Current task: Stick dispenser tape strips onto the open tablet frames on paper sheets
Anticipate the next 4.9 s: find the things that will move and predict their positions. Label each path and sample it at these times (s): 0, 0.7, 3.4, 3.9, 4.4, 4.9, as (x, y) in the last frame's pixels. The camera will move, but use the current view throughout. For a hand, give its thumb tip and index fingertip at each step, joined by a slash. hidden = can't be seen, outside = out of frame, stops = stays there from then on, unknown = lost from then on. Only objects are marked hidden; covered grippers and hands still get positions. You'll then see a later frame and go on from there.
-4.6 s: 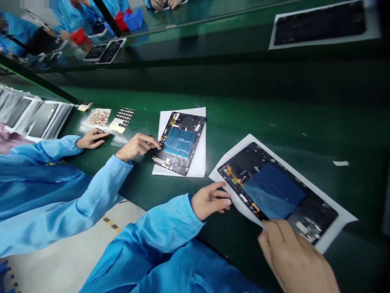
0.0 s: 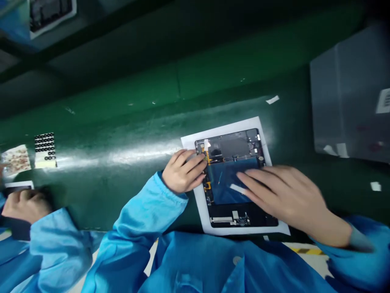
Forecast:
white tape strip: (238, 189) (217, 176) hidden hidden hidden hidden
white tape strip: hidden hidden (306, 195) (260, 162) (243, 179) (275, 166)
left hand: (205, 174)/(207, 163) (210, 175)/(214, 162) (218, 170)/(219, 158) (251, 153)/(245, 152) (248, 146)/(242, 149) (263, 151)/(260, 155)
right hand: (246, 189)/(238, 174) (220, 172)/(214, 154) (314, 201)/(306, 184) (264, 162)/(265, 140) (248, 176)/(246, 157) (276, 171)/(268, 167)

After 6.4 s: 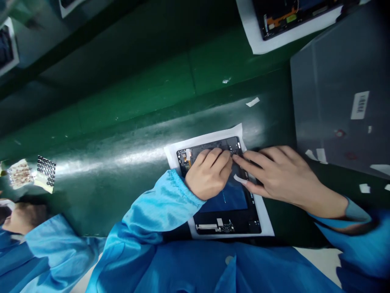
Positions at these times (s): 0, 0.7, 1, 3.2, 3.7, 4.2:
open black tablet frame: (299, 13) (299, 13) (299, 13) (215, 56) (219, 192) (220, 192)
white paper sheet: (295, 19) (295, 19) (295, 19) (211, 60) (218, 187) (220, 189)
white tape strip: (239, 180) (235, 157) (230, 156) (91, 122) hidden hidden
white tape strip: hidden hidden hidden outside outside (266, 194)
left hand: (231, 165)/(232, 158) (231, 171)/(234, 158) (232, 171)/(234, 157) (192, 90)/(202, 99) (199, 193)/(202, 172) (192, 182)/(188, 165)
right hand: (241, 176)/(236, 157) (243, 162)/(240, 156) (242, 163)/(235, 157) (199, 84)/(207, 76) (378, 202)/outside (265, 199)/(259, 193)

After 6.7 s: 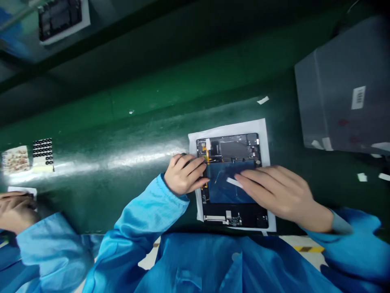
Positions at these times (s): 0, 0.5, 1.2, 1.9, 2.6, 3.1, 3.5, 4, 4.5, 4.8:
white tape strip: (235, 182) (212, 176) (205, 162) (207, 161) (214, 160) (218, 159) stops
white tape strip: hidden hidden hidden hidden outside (302, 163) (253, 166) (253, 169) (248, 176) (258, 171)
left hand: (211, 179)/(206, 167) (211, 179)/(212, 163) (209, 170)/(215, 161) (209, 173)/(210, 164) (206, 168)/(219, 158) (216, 166)/(221, 159) (253, 159)/(241, 156) (244, 153)/(239, 155) (248, 152)/(246, 155) (252, 156)/(250, 155)
right hand: (257, 192)/(242, 184) (218, 172)/(214, 154) (223, 159)/(211, 161) (225, 161)/(214, 163) (348, 175)/(384, 164) unknown

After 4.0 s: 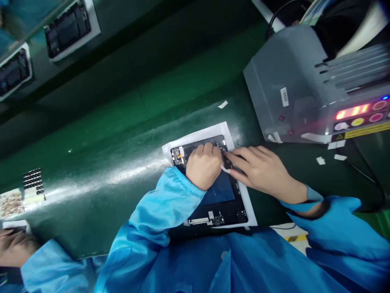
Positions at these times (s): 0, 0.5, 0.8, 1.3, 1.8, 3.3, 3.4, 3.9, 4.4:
white tape strip: (225, 169) (222, 176) (227, 172) (224, 171) (225, 175) (223, 170) (228, 159) (218, 156) (220, 158)
left hand: (217, 155)/(213, 158) (219, 154)/(219, 157) (222, 158)/(222, 157) (220, 160)/(221, 158) (217, 159)/(216, 161) (217, 167)/(221, 159) (216, 166)/(220, 159) (216, 166)/(220, 159) (173, 191)/(173, 171)
right hand: (228, 169)/(226, 155) (226, 173)/(226, 162) (232, 169)/(228, 158) (227, 166)/(222, 151) (228, 169)/(223, 157) (231, 170)/(221, 157) (235, 165)/(225, 154) (228, 163)/(221, 157) (228, 172)/(220, 160)

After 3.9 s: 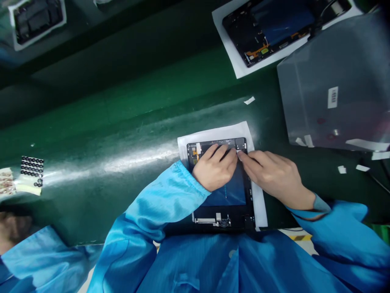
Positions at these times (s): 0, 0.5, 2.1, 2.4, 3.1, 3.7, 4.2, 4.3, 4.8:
open black tablet frame: (280, 24) (280, 24) hidden (223, 170) (230, 180) (227, 181) stops
white paper sheet: (278, 28) (278, 28) hidden (222, 171) (227, 176) stops
white tape strip: (239, 153) (239, 155) hidden hidden (53, 232) (53, 232) (53, 232) (53, 232) hidden
white tape strip: (381, 155) (381, 155) (381, 155) (381, 155) (381, 155) (376, 151) (306, 181) (285, 184) (202, 143)
left hand: (234, 164)/(237, 156) (187, 185)/(188, 164) unknown
right hand: (247, 161)/(240, 154) (245, 171)/(239, 158) (263, 170)/(253, 160) (308, 162)/(263, 148) (268, 203)/(264, 184) (360, 165)/outside (311, 190)/(315, 178) (295, 191)/(296, 181) (208, 143)/(207, 142)

